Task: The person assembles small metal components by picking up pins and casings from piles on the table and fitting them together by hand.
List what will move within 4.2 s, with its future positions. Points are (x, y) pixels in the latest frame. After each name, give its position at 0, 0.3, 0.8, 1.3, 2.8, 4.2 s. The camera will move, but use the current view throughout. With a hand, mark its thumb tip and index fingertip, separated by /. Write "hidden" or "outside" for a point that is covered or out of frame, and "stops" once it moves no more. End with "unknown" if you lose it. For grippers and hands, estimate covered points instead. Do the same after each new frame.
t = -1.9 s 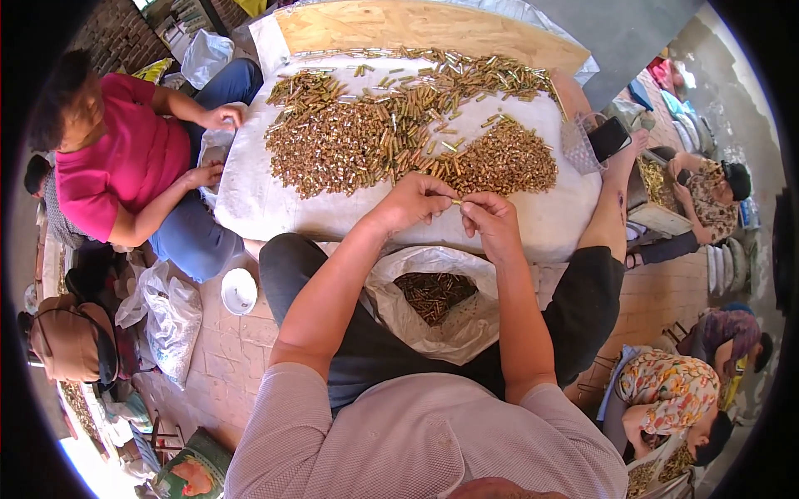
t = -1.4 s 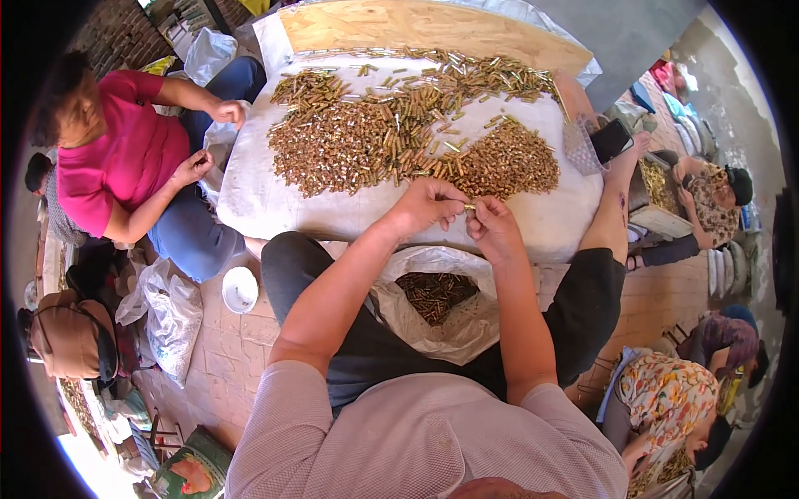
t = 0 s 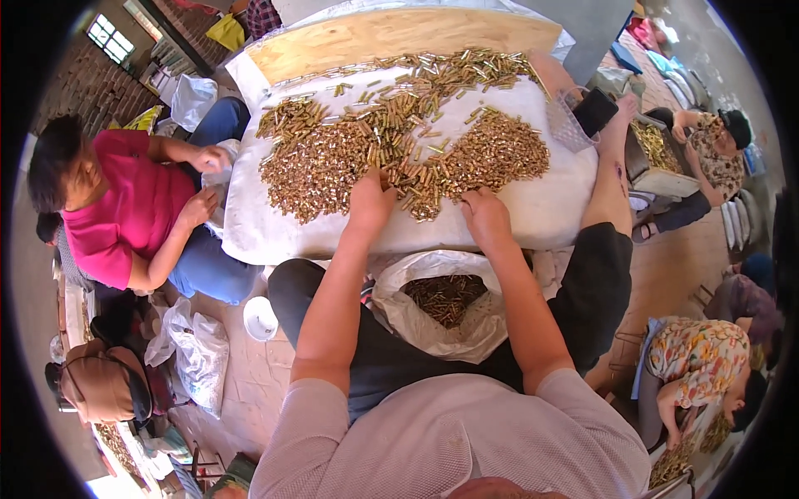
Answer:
small brass casing: hidden (419, 195) (445, 201) (448, 202) (453, 208) hidden
left hand: (387, 190)/(381, 179) (416, 184)/(417, 180) (434, 191)/(434, 190) (437, 192)/(437, 193) (438, 192)/(436, 191) (431, 187)/(431, 185)

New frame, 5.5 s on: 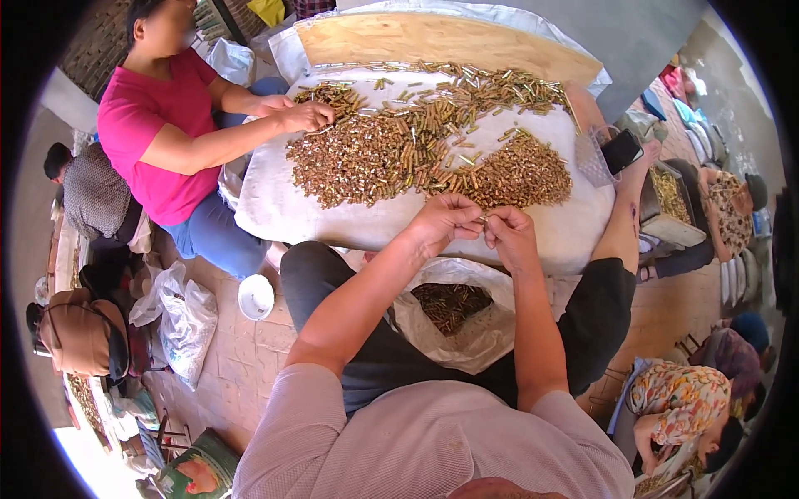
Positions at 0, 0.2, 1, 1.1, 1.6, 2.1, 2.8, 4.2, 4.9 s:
left hand: (476, 210)/(476, 211) (477, 210)/(476, 213) (408, 186)/(406, 182) (411, 184)/(409, 179) (465, 211)/(468, 206) (472, 215)/(477, 210) (474, 217)/(477, 211) (406, 188)/(399, 187) (446, 196)/(446, 190)
right hand: (490, 219)/(489, 217) (491, 220)/(489, 218) (468, 224)/(465, 216) (468, 223)/(466, 216) (491, 210)/(490, 205) (495, 211)/(494, 204) (495, 210)/(494, 206) (463, 230)/(462, 222) (491, 207)/(488, 206)

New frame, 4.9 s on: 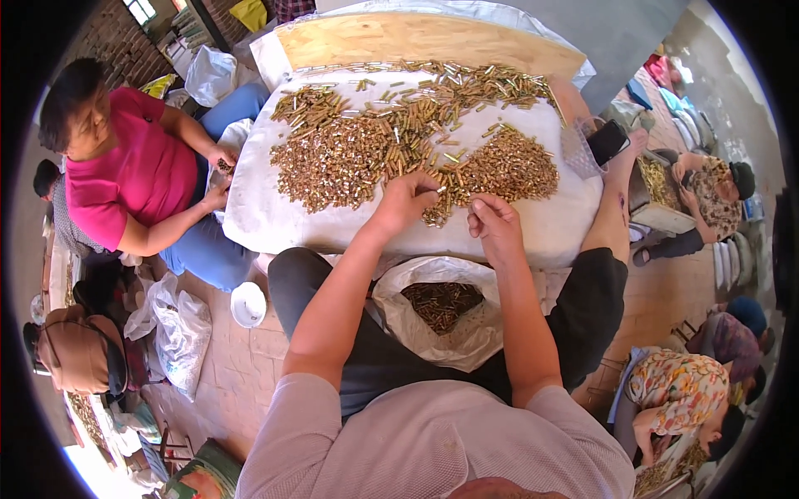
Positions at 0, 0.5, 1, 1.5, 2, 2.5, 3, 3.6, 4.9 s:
small brass casing: (441, 190) (467, 206) (470, 211) (474, 216) (474, 217) (465, 216) hidden hidden hidden
small brass casing: hidden hidden hidden hidden hidden hidden hidden (436, 190) (467, 210)
left hand: (432, 195)/(432, 189) (460, 210)/(463, 206) (463, 213)/(466, 210) (464, 214)/(467, 214) (467, 216)/(470, 214) (451, 203)/(452, 198) (388, 189)/(382, 187) (429, 194)/(433, 189) (461, 212)/(465, 209)
right hand: (478, 204)/(474, 203) (484, 202)/(480, 203) (485, 208)/(483, 208) (485, 208)/(481, 213) (488, 209)/(481, 213) (482, 212)/(480, 216) (441, 232)/(442, 225) (455, 218)/(456, 216) (478, 206)/(473, 209)

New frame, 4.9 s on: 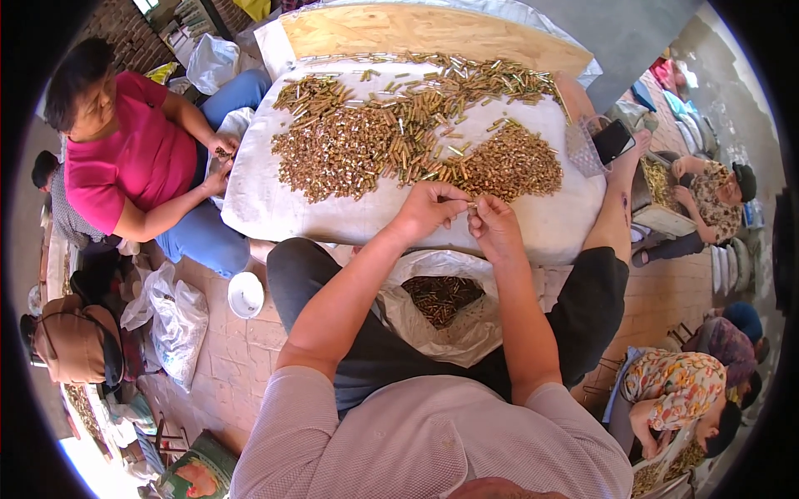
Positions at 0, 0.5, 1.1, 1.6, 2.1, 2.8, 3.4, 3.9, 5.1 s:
small brass casing: hidden hidden hidden (452, 195) (458, 197) (470, 203) hidden hidden hidden
left hand: (465, 205)/(469, 201) (413, 182)/(412, 180) (413, 188)/(416, 183) (448, 184)/(449, 179) (451, 188)/(450, 188) (462, 195)/(462, 193) (422, 197)/(420, 194) (428, 200)/(422, 195) (453, 204)/(455, 199)
right hand: (482, 199)/(477, 202) (450, 223)/(450, 222) (457, 220)/(460, 216) (468, 201)/(465, 199) (472, 198)/(469, 196) (479, 198)/(475, 196) (443, 223)/(443, 221) (450, 217)/(450, 214) (476, 201)/(472, 198)

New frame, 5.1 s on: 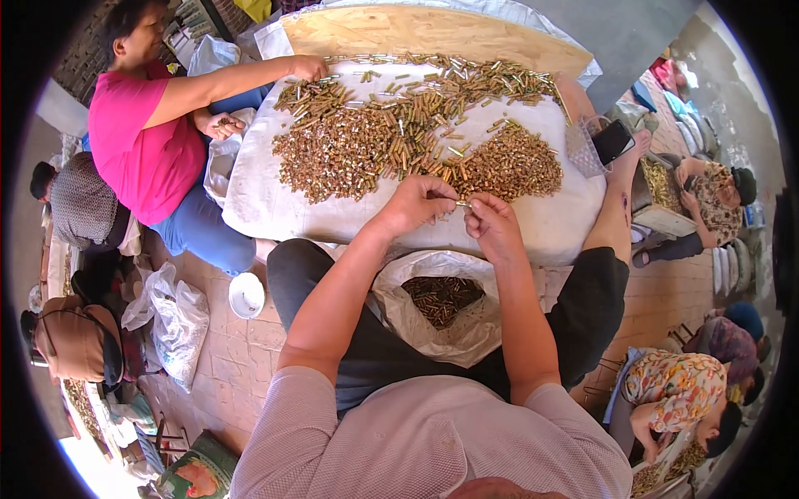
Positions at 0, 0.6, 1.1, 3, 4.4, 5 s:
small brass casing: (462, 203) (466, 206) (455, 225) hidden hidden hidden
left hand: (453, 205)/(455, 200) (457, 206)/(459, 202) (443, 188)/(443, 189) (457, 206)/(463, 203) (438, 200)/(432, 197) (433, 179)/(436, 166)
right hand: (475, 202)/(472, 199) (477, 203)/(472, 202) (479, 214)/(476, 213) (479, 199)/(475, 200) (457, 229)/(460, 226) (457, 221)/(455, 213)

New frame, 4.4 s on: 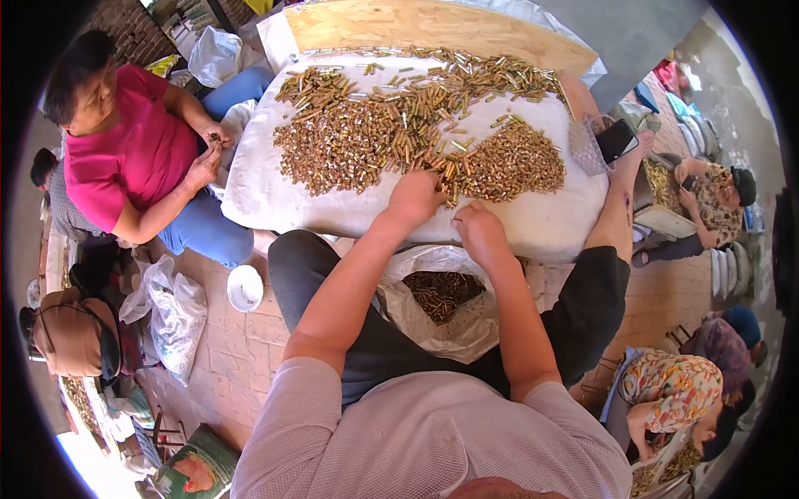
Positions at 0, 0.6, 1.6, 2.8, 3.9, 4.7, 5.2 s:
small brass casing: hidden (439, 163) (456, 189) hidden hidden hidden hidden
left hand: (440, 194)/(434, 191) (436, 172)/(439, 160) (450, 178)/(448, 177) (413, 161)/(405, 154) (414, 150)/(411, 150) (461, 187)/(466, 184) (465, 198)/(469, 193)
right hand: (459, 224)/(462, 221) (459, 215)/(457, 207) (472, 193)/(469, 189) (455, 241)/(455, 241) (454, 207)/(456, 201) (490, 188)/(486, 187) (486, 190)/(481, 191)

